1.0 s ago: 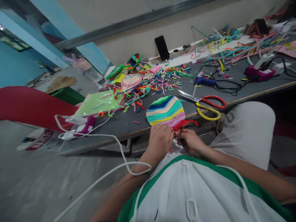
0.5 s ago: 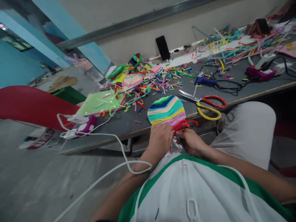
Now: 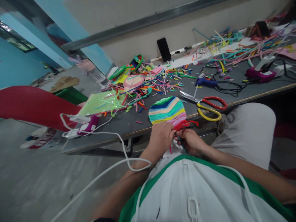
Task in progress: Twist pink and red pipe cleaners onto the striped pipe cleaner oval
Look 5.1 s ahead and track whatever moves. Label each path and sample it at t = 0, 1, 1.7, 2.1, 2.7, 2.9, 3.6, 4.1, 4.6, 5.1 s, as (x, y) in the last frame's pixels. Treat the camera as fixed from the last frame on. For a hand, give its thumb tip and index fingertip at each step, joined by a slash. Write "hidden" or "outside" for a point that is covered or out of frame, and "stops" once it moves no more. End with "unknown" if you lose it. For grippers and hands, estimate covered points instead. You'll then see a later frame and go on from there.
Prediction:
striped pipe cleaner oval with red ends: (167, 113) (164, 112) (166, 113) (165, 112) (166, 115) (165, 115) (163, 117) stops
left hand: (174, 130)/(172, 132) (180, 127)/(177, 127) (173, 132)/(170, 131) (170, 130)/(168, 132) (155, 126)/(156, 127) (159, 138)/(160, 137) (163, 138)/(164, 138) (165, 139)/(162, 137) (164, 135)/(163, 135) (163, 142)/(164, 142)
right hand: (175, 133)/(177, 134) (177, 133)/(179, 133) (174, 127)/(177, 131) (174, 128)/(178, 131) (174, 128)/(175, 130) (173, 129)/(175, 131) (171, 132)/(173, 134) (169, 133)/(173, 136) (169, 132)/(173, 135) (170, 131)/(174, 134)

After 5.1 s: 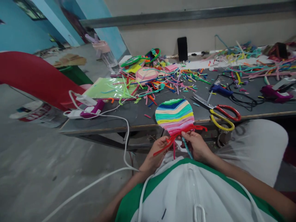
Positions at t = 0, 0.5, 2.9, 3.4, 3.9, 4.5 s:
striped pipe cleaner oval with red ends: (175, 116) (176, 116) (169, 117) (159, 111) (157, 112) (170, 117)
left hand: (173, 142)/(173, 142) (176, 139)/(172, 139) (176, 133)/(174, 131) (169, 136)/(166, 132) (166, 133)/(165, 132) (171, 137)/(171, 139)
right hand: (181, 132)/(184, 136) (181, 132)/(184, 136) (189, 137)/(189, 134) (194, 134)/(191, 124) (194, 137)/(189, 134) (196, 126)/(195, 128)

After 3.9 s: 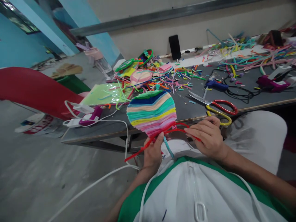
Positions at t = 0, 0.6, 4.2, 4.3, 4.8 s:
striped pipe cleaner oval with red ends: (152, 113) (166, 117) (161, 115) (163, 115) (166, 121)
left hand: (162, 133)/(163, 132) (168, 137)/(169, 139) unknown
right hand: (190, 135)/(184, 132) (192, 124)/(191, 126) (181, 122)/(181, 126) (183, 120)/(182, 124) (184, 120)/(185, 123)

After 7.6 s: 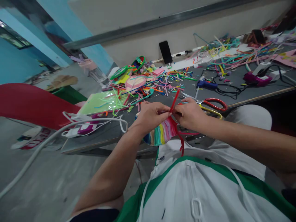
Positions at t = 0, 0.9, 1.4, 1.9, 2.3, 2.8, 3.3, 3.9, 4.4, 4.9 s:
left hand: (169, 113)/(171, 113) (166, 110)/(168, 112) (169, 112)/(168, 115) (165, 108)/(169, 106) (173, 115)/(172, 115) (173, 115)/(171, 114) (175, 115)/(174, 113) (176, 116)/(175, 115) (178, 116)/(176, 118) (175, 109)/(177, 107)
right hand: (176, 114)/(175, 116) (175, 109)/(173, 111) (173, 114)/(173, 116) (172, 116)/(173, 116) (173, 117)/(173, 117) (176, 117)/(176, 118) (178, 119)/(175, 120) (176, 120)/(177, 120) (177, 121)/(177, 121) (176, 118)/(177, 118)

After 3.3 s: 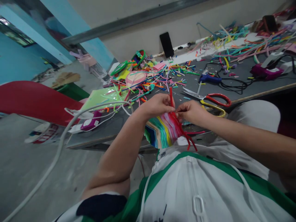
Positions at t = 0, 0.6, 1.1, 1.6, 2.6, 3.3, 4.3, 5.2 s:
striped pipe cleaner oval with red ends: (163, 129) (163, 126) (164, 124) (165, 124) (166, 124) (167, 123) (163, 118) (163, 125)
left hand: (175, 111)/(174, 109) (176, 112)/(175, 111) (178, 113)/(177, 114) (176, 105)/(177, 103) (177, 108)/(177, 108) (177, 105)/(179, 101) (182, 117)/(187, 120) (183, 110)/(186, 110)
right hand: (179, 116)/(175, 117) (177, 116)/(177, 116) (178, 117)/(177, 117) (177, 114)/(178, 114) (179, 110)/(180, 110) (181, 110)/(182, 111) (182, 113)/(184, 111) (181, 115)/(181, 113)

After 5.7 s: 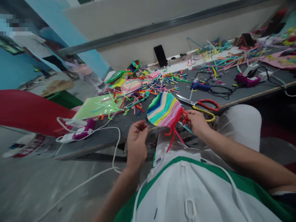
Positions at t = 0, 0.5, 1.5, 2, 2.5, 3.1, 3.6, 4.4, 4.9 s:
striped pipe cleaner oval with red ends: (165, 111) (163, 115) (170, 114) (169, 116) (169, 119) (166, 124) (167, 131) (168, 141) (167, 141)
right hand: (182, 114)/(183, 114) (177, 127)/(178, 126) (171, 129)/(172, 128) (168, 133)/(169, 131) (170, 144)/(168, 146) (158, 125)/(154, 114) (160, 122)/(161, 114) (164, 131)/(169, 130) (166, 129)/(167, 128)

